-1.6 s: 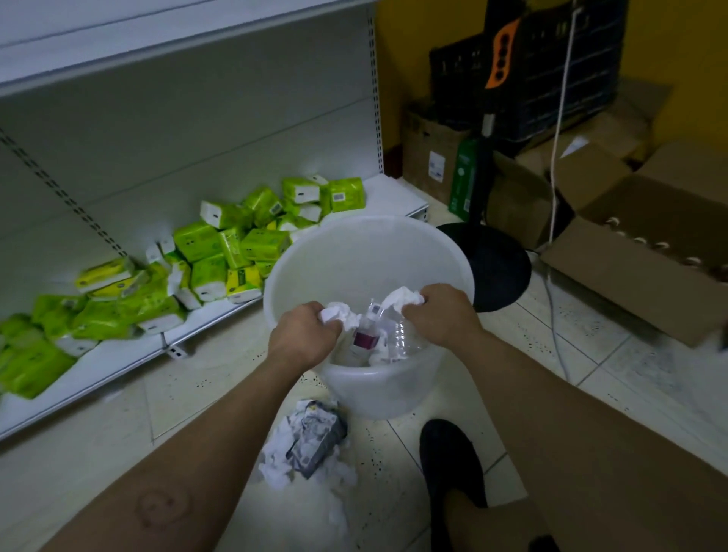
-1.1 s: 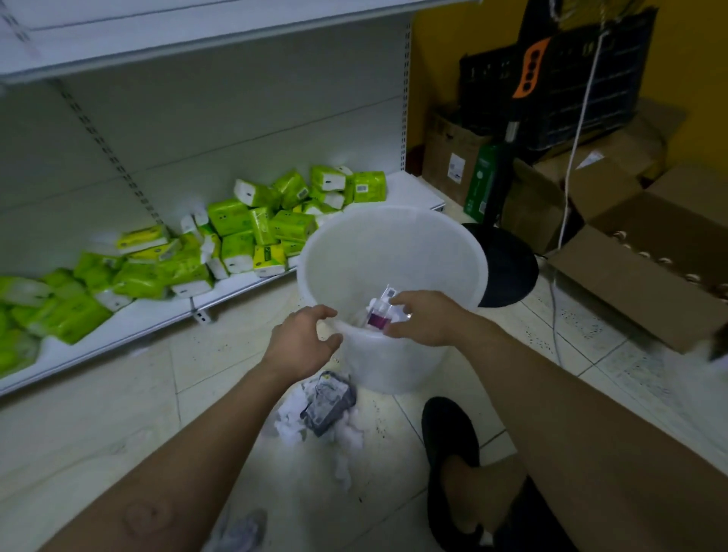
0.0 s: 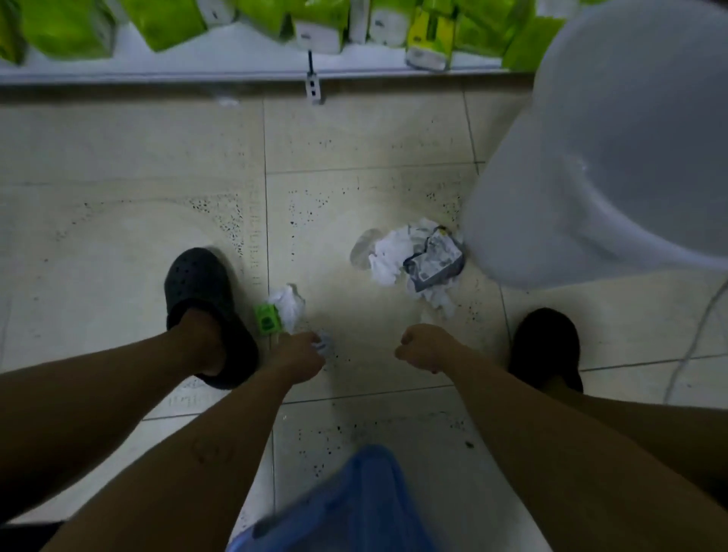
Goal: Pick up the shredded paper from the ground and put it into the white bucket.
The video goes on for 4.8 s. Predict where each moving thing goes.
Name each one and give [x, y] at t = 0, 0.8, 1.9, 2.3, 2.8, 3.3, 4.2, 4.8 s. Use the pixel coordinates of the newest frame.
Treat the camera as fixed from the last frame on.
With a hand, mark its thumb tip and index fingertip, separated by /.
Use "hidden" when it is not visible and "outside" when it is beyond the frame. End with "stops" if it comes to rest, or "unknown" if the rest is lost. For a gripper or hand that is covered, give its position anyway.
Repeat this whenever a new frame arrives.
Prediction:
crumpled white paper ball: [322, 345] [337, 351] [710, 139] hidden hidden hidden hidden hidden
small white paper scrap: [428, 319] [424, 342] outside hidden hidden hidden hidden hidden
white paper scrap: [289, 307] [289, 307] [289, 307] [289, 307] [289, 307] [289, 307] [329, 277] [407, 205]
gray printed wrapper: [433, 259] [433, 259] [433, 259] [433, 259] [433, 259] [433, 259] [433, 259] [469, 200]
left hand: [322, 353]/[319, 335] [341, 355]/[332, 361] [708, 150]/[648, 147] [624, 176]/[591, 113] [392, 287]/[363, 252] [299, 337]/[292, 331] [347, 309]/[330, 281] [397, 223]/[410, 218]
right hand: [394, 348]/[408, 344] [417, 361]/[420, 353] outside [697, 204]/outside [520, 292]/[534, 219] [439, 322]/[440, 295] [399, 314]/[413, 276] [465, 258]/[476, 211]

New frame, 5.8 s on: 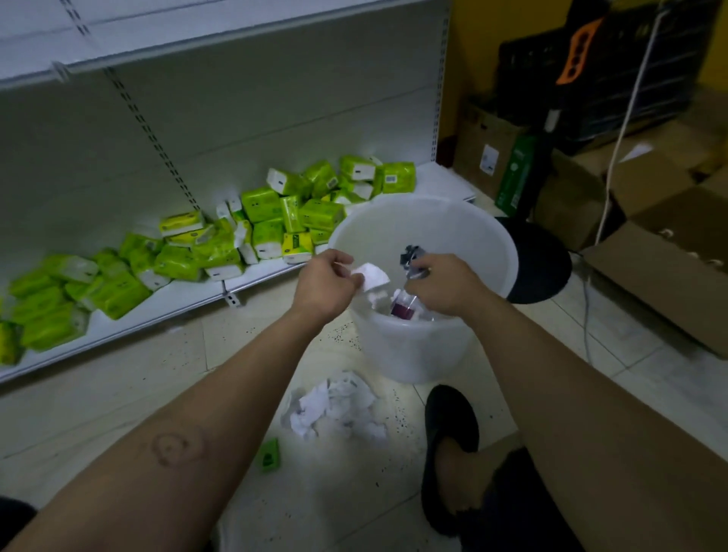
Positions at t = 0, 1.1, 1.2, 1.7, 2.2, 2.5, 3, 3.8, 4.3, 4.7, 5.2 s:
clear plastic piece: [291, 404] [291, 404] [291, 404] [291, 404] [290, 403] [277, 394] [284, 340] [385, 258] hidden hidden hidden
white tissue wad: hidden [349, 498] [349, 498] [349, 498] [341, 493] [327, 445] [336, 362] [427, 271] hidden hidden hidden
left hand: [360, 275]/[353, 262] [267, 446]/[259, 435] [268, 453]/[262, 442] [298, 436]/[300, 416] [295, 425]/[291, 419] [265, 414]/[269, 387] [275, 352]/[281, 348] [381, 270]/[376, 275] [359, 294]/[344, 279] [277, 360]/[261, 381] [261, 439]/[242, 428]
right hand: [411, 282]/[410, 276] [348, 451]/[362, 434] [339, 477]/[352, 459] [328, 519]/[336, 490] [337, 484]/[343, 481] [321, 439]/[330, 432] [332, 364]/[334, 348] [428, 281]/[429, 264] [394, 301]/[402, 262] [306, 395]/[305, 350] [314, 427]/[323, 407]

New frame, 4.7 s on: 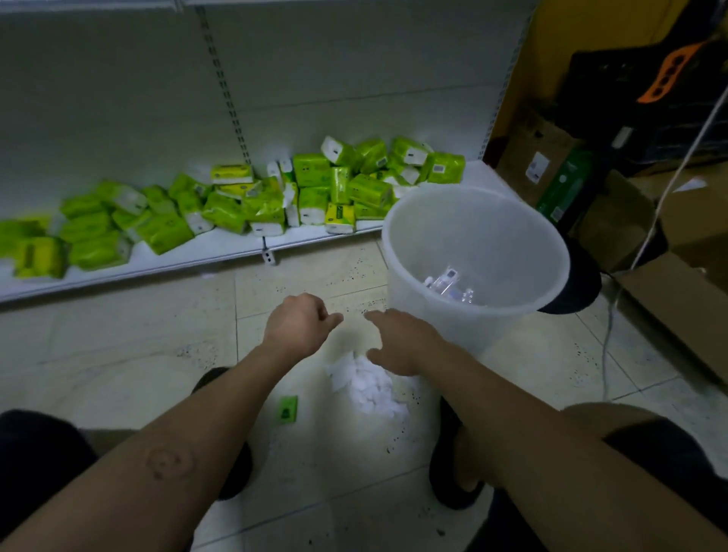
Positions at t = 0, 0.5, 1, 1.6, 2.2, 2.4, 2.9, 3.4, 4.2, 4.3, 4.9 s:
small green box: [288, 409] [288, 409] [295, 406] [291, 340] [364, 251] [409, 245] hidden hidden hidden hidden hidden
torn white tissue: [348, 371] [348, 371] [339, 379] [326, 347] [416, 241] [461, 246] hidden hidden hidden hidden hidden
torn white tissue: hidden hidden hidden hidden [392, 381] [392, 381] [392, 381] [392, 381] [391, 393] [385, 400] [333, 402]
torn white tissue: hidden hidden hidden hidden [402, 427] [402, 427] [402, 427] [402, 427] [394, 423] [395, 421] [387, 403]
left hand: [341, 313]/[324, 329] [297, 387]/[276, 374] [291, 421]/[289, 399] [297, 349]/[291, 327] [369, 262]/[358, 226] [411, 254]/[405, 221] [456, 279]/[442, 248] [386, 360]/[371, 333] [385, 400]/[387, 391] [375, 406]/[375, 403] [314, 391]/[311, 395]
right hand: [366, 349]/[366, 310] [346, 386]/[354, 370] [345, 390]/[342, 371] [326, 343]/[329, 345] [417, 248]/[432, 250] [473, 255]/[475, 262] [476, 273]/[483, 254] [409, 370]/[411, 345] [400, 418]/[402, 414] [397, 422]/[399, 426] [387, 397]/[392, 406]

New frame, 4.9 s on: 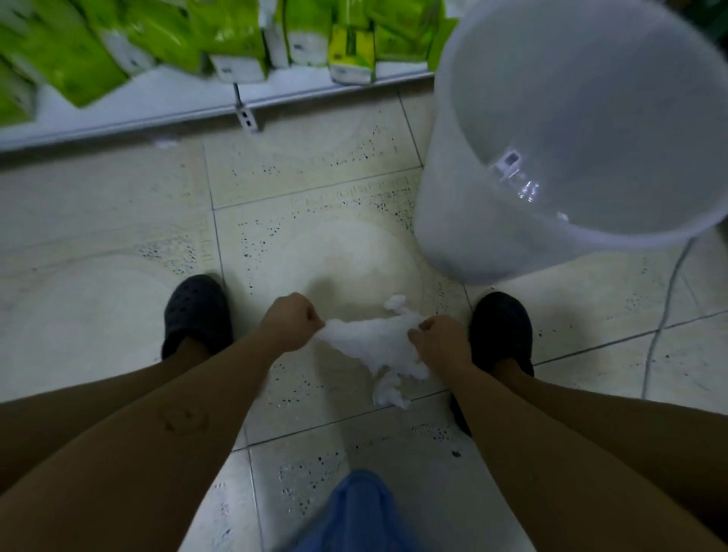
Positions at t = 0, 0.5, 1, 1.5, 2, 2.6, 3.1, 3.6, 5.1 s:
torn white tissue: [345, 335] [315, 299] [496, 160] [589, 183] hidden hidden hidden hidden hidden
torn white tissue: [413, 338] [444, 263] [688, 107] [679, 158] hidden hidden hidden hidden hidden
small white paper scrap: [381, 358] [381, 358] [381, 358] [381, 358] [381, 358] [381, 358] [376, 352] [350, 353] hidden
white tissue strip: hidden [412, 331] [412, 331] [412, 331] [412, 331] [412, 331] [408, 322] [403, 330] [618, 210]
left hand: [320, 320]/[315, 323] [280, 291]/[288, 282] [448, 138]/[437, 148] [564, 143]/[524, 100] [442, 309]/[418, 264] [355, 413]/[345, 387] [384, 388]/[381, 360] [339, 356]/[348, 350] [524, 226]/[515, 164]
right hand: [413, 330]/[417, 339] [431, 286]/[432, 251] [713, 108]/[702, 112] [663, 169]/[660, 123] [505, 282]/[497, 251] [407, 401]/[406, 373] [397, 351]/[400, 341] [396, 349]/[406, 347] [640, 223]/[641, 170]

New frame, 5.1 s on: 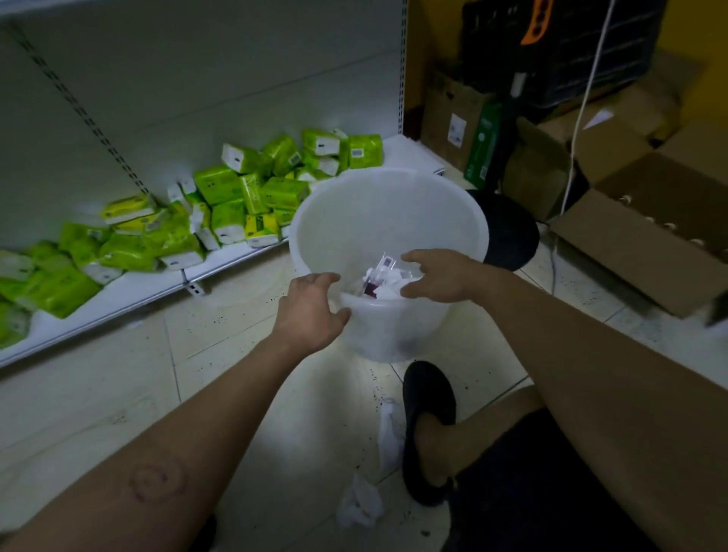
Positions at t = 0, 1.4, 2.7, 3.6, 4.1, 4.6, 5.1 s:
crumpled white tissue: [359, 502] [354, 468] [263, 321] hidden hidden hidden hidden
long white tissue piece: [390, 435] [383, 415] [323, 286] [385, 278] hidden hidden hidden
left hand: [348, 309]/[334, 275] [335, 456]/[334, 460] [267, 303]/[264, 305] [363, 265]/[353, 239] [298, 340]/[284, 304] [296, 474]/[280, 424] [329, 489]/[310, 455]
right hand: [400, 289]/[403, 259] [363, 447]/[369, 438] [310, 313]/[313, 314] [389, 288]/[395, 267] [326, 337]/[334, 277] [336, 463]/[355, 417] [386, 494]/[404, 491]

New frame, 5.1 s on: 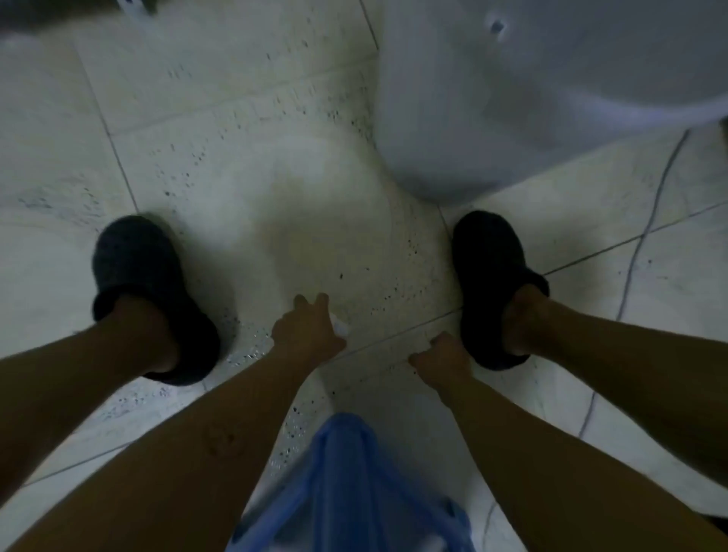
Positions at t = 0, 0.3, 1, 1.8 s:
small white tissue shred: [339, 327] [348, 322] [366, 312] [378, 231]
left hand: [349, 342]/[323, 298] [340, 332]/[331, 313] [362, 325]/[357, 319] [373, 224]/[368, 221]
right hand: [413, 354]/[429, 351] [419, 389]/[443, 380] [428, 364]/[438, 360] [411, 255]/[431, 264]

